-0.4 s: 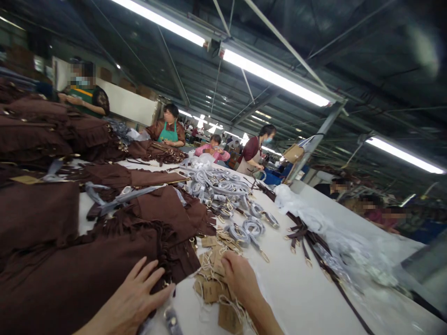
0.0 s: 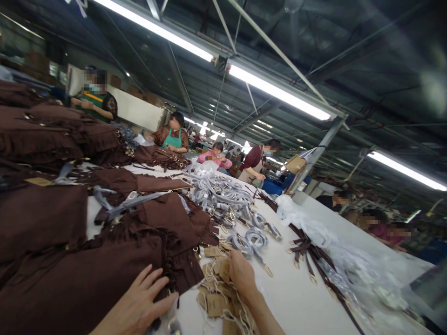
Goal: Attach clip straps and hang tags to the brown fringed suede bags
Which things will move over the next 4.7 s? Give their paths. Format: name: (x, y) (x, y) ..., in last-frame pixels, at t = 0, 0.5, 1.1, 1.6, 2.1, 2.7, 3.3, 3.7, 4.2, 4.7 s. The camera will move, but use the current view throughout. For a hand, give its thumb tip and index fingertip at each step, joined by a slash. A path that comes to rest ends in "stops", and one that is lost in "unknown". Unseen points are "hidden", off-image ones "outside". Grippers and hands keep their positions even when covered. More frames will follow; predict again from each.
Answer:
brown cardboard hang tag with white string: (225, 269) (238, 277) (244, 297) outside (195, 332) (195, 319) (194, 320) (193, 323) (192, 324) (187, 325)
left hand: (147, 322)/(179, 296) (183, 277)/(204, 271) (213, 280)/(214, 284) (215, 269)/(221, 270) (171, 289)/(169, 297) (185, 269)/(178, 288) (177, 284)/(175, 290) (168, 285)/(171, 296) (164, 290)/(170, 295) (161, 290)/(170, 293)
right hand: (231, 257)/(228, 262) (249, 244)/(248, 248) (251, 256)/(249, 267) (214, 276)/(209, 275) (187, 286)/(186, 301) (184, 279)/(181, 285) (184, 284)/(183, 296) (186, 288)/(184, 301) (182, 290)/(181, 302) (176, 291)/(175, 302)

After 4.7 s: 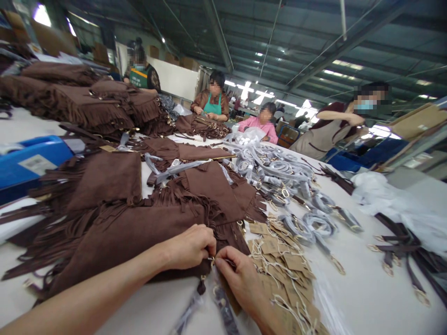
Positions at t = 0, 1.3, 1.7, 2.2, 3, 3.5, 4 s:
brown cardboard hang tag with white string: (231, 296) (228, 286) (227, 283) (227, 280) (235, 295) (228, 268) (229, 258)
left hand: (203, 254)/(212, 260) (214, 253)/(216, 257) (212, 250)/(213, 256) (212, 251)/(212, 255) (211, 249)/(212, 246) (223, 272)/(238, 262) (218, 244)/(216, 237)
right hand: (219, 259)/(217, 268) (220, 245)/(217, 252) (220, 246)/(221, 245) (219, 247)/(220, 244) (236, 283)/(229, 267) (229, 253)/(224, 238) (241, 245)/(236, 257)

